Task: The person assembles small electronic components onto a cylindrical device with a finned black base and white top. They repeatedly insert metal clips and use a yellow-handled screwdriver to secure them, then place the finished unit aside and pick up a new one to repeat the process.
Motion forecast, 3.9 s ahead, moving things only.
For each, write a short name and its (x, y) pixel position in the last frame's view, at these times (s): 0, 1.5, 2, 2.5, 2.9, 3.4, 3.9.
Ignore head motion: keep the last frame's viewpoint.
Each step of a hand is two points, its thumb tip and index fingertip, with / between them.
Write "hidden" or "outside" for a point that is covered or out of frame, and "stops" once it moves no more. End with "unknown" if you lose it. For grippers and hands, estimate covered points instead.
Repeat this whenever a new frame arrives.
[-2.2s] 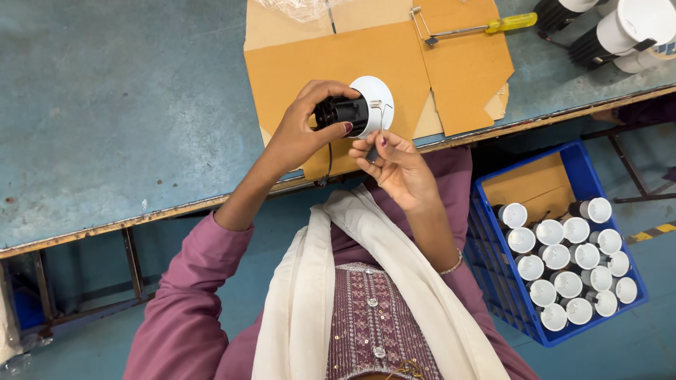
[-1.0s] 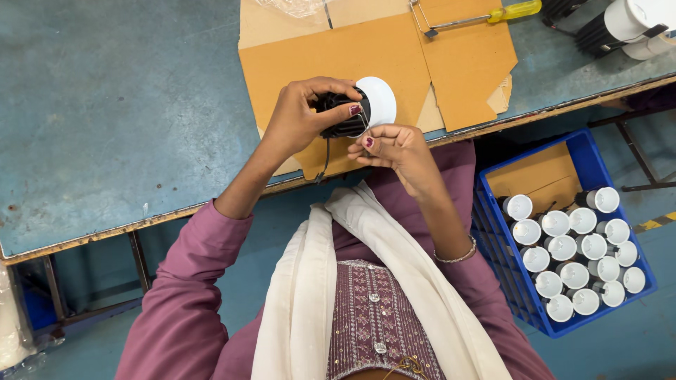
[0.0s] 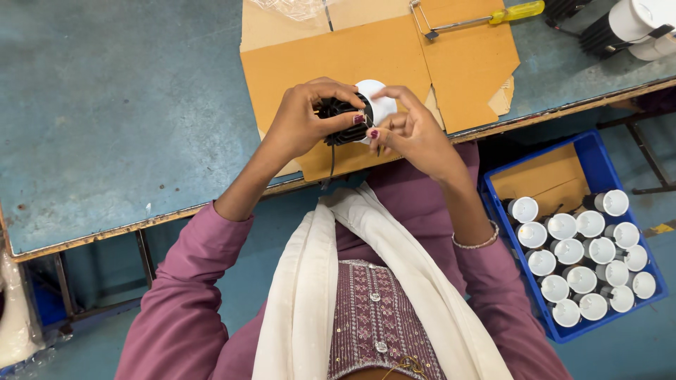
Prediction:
black finned downlight with white rim: (355, 113) (347, 114) (343, 115) (342, 119) (343, 118) stops
metal spring clip: (370, 127) (358, 133) (350, 139) (360, 126) (359, 119) (360, 111) (362, 110)
left hand: (356, 120)/(357, 106) (348, 117)/(348, 105) (347, 123)/(339, 114) (345, 126)/(343, 114) (344, 130)/(345, 118) (342, 123)/(344, 112) (343, 128)/(346, 118)
right hand: (373, 133)/(371, 103) (357, 142)/(354, 97) (347, 144)/(356, 91) (368, 135)/(349, 98) (362, 131)/(349, 101) (358, 123)/(345, 102) (363, 119)/(353, 100)

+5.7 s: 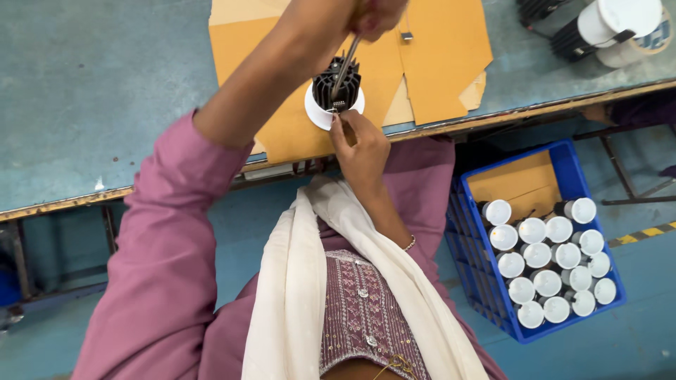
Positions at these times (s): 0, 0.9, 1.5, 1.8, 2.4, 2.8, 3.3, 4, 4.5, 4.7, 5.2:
black finned downlight with white rim: (336, 92) (327, 110) (331, 108) (331, 110) (333, 115) (332, 111) (333, 112) (335, 111) (342, 98) (338, 75) (335, 76)
yellow-handled screwdriver: (355, 42) (325, 30) (333, 26) (356, 35) (372, 44) (371, 35) (367, 35) (362, 41) (360, 32) (253, 36) (253, 85)
metal spring clip: (406, 30) (406, 30) (406, 30) (406, 30) (406, 30) (406, 30) (406, 30) (406, 30) (406, 30) (406, 30) outside
left hand: outside/(373, 7) outside/(315, 73) outside/(321, 65) (355, 10)/(332, 74) (389, 25)/(363, 74) (375, 2)/(353, 60) outside/(349, 48) outside/(343, 52) outside/(351, 51) (263, 35)/(273, 65) (298, 119)/(283, 110)
right hand: (335, 117)/(341, 122) (328, 128)/(337, 129) (335, 127)/(340, 124) (339, 127)/(342, 124) (345, 128)/(347, 123) (353, 120)/(355, 125) (356, 119)/(358, 130) (339, 126)/(352, 114) (314, 103)/(358, 62) (349, 79)/(346, 29) (399, 10)/(409, 5)

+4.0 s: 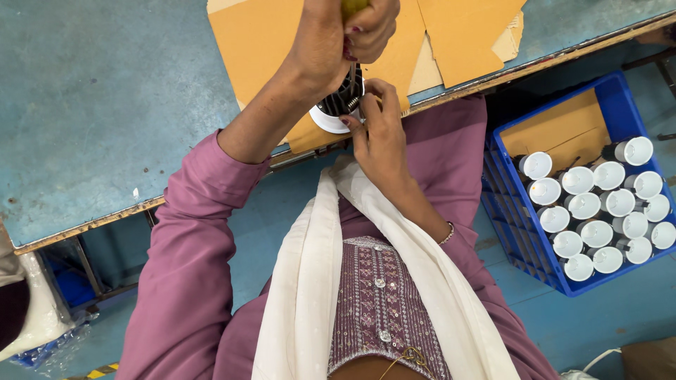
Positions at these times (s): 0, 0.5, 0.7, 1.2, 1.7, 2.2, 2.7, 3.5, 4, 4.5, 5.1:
black finned downlight with white rim: (339, 100) (345, 85) (338, 59) (334, 60) (334, 60) (334, 60) (334, 60) (336, 49) (343, 50) (349, 52) (355, 64)
yellow-handled screwdriver: (354, 26) (348, 20) (223, 49) (250, 83) (233, 79) stops
metal spring clip: outside outside outside outside (328, 142) (340, 148) (339, 146) (370, 125) (387, 120) (381, 118) (382, 115)
left hand: outside/(338, 33) outside/(345, 35) (229, 46)/(256, 69) (301, 111)/(284, 103) (335, 135)/(336, 114) (347, 122)/(350, 134) (356, 140)/(359, 121) (365, 72)/outside (362, 76)/outside (377, 62)/outside (385, 80)/(374, 11)
right hand: (345, 114)/(358, 98) (316, 92)/(359, 37) (352, 58)/outside outside (376, 136)/(371, 132) (372, 138)/(372, 133) (373, 141)/(360, 144) (393, 138)/(369, 127) (407, 130)/(387, 127) (398, 127)/(381, 127) (398, 124)/(380, 122)

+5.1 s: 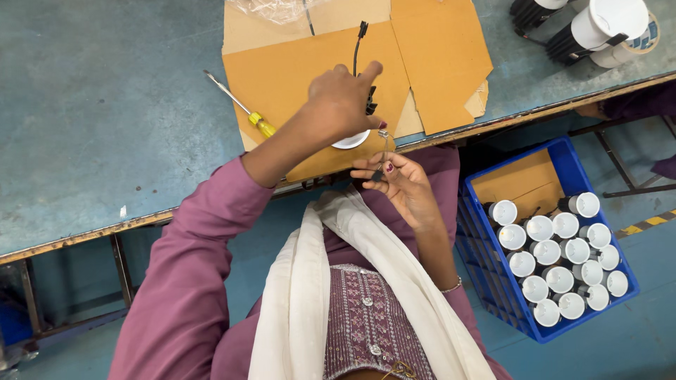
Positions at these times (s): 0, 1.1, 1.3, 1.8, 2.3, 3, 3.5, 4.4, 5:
black finned downlight with white rim: (353, 114) (352, 113) (355, 114) (353, 119) (354, 118) (358, 119) (358, 124) (362, 123) (364, 126)
metal spring clip: (382, 151) (359, 128) (359, 130) (362, 138) (358, 138) (376, 130) stops
left hand: (377, 128)/(370, 76) (345, 141)/(349, 101) (346, 135)/(355, 102) (353, 118)/(357, 108) (355, 118)/(356, 108) (356, 126)/(360, 110) (356, 129)/(362, 118) (359, 129)/(361, 122) (367, 147)/(368, 99)
right hand: (389, 164)/(372, 162) (366, 143)/(355, 152) (365, 145)/(355, 154) (367, 148)/(358, 156) (359, 149)/(349, 158) (379, 140)/(378, 108) (374, 136)/(365, 103) (379, 129)/(367, 109) (379, 138)/(375, 111)

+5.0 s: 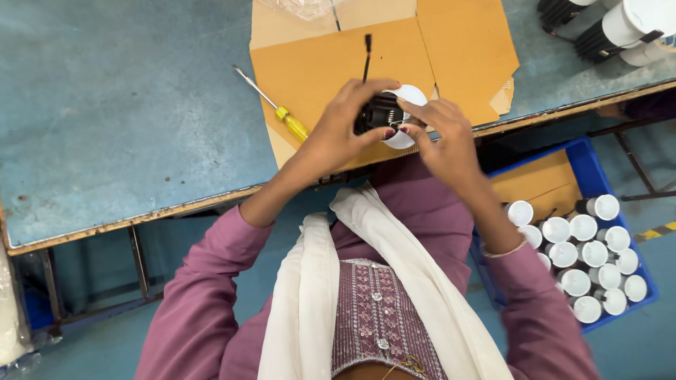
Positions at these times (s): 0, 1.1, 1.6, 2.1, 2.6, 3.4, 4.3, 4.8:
black finned downlight with white rim: (389, 117) (358, 124) (359, 121) (361, 124) (369, 128) (356, 118) (355, 138) (367, 139)
yellow-handled screwdriver: (278, 109) (278, 109) (271, 111) (258, 94) (357, 79) (422, 94) (423, 125) (431, 170)
metal spring clip: (402, 122) (367, 144) (368, 142) (370, 142) (371, 143) hidden hidden hidden
left hand: (391, 140)/(395, 89) (355, 140)/(385, 124) (282, 144)/(306, 117) (221, 78)/(269, 97) (334, 49)/(359, 90) (449, 99)/(409, 122) (451, 148)/(410, 154) (452, 206)/(422, 187)
right hand: (403, 130)/(400, 102) (369, 154)/(379, 153) (366, 146)/(371, 145) (364, 144)/(376, 146) (367, 146)/(378, 147) (380, 148)/(376, 138) (381, 174)/(382, 160) (387, 179)/(388, 165)

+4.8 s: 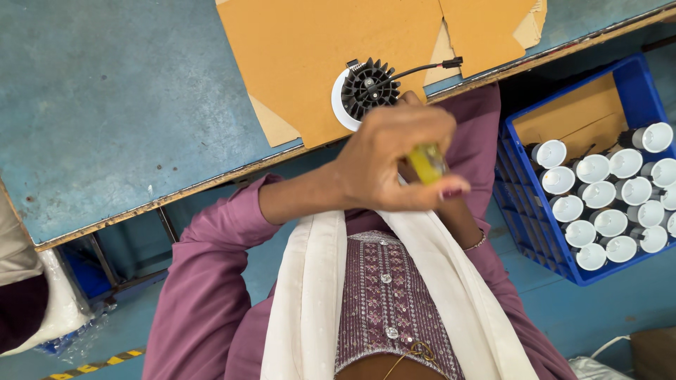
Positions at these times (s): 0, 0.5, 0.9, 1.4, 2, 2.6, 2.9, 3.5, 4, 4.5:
black finned downlight with white rim: (367, 94) (361, 93) (360, 98) (375, 108) (380, 113) (385, 116) (388, 117) (368, 87) (370, 96) (379, 99)
yellow-handled screwdriver: (425, 160) (411, 122) (405, 91) (387, 66) (400, 87) (414, 93) (405, 90) (448, 129) (445, 85) (465, 88)
left hand: (460, 191)/(425, 164) (450, 130)/(410, 132) (429, 89)/(394, 113) (402, 56)/(386, 103) (422, 92)/(402, 114) (420, 63)/(404, 104) (442, 74)/(409, 109) (472, 136)/(427, 133) (471, 75)/(427, 105) (482, 80)/(444, 105)
right hand: (393, 141)/(393, 124) (391, 137)/(392, 122) (393, 121)/(393, 104) (393, 116)/(386, 110) (384, 128)/(395, 109) (388, 126)/(400, 111) (384, 124)/(398, 113) (387, 133)/(398, 122) (392, 127)/(407, 95) (384, 111)/(415, 78)

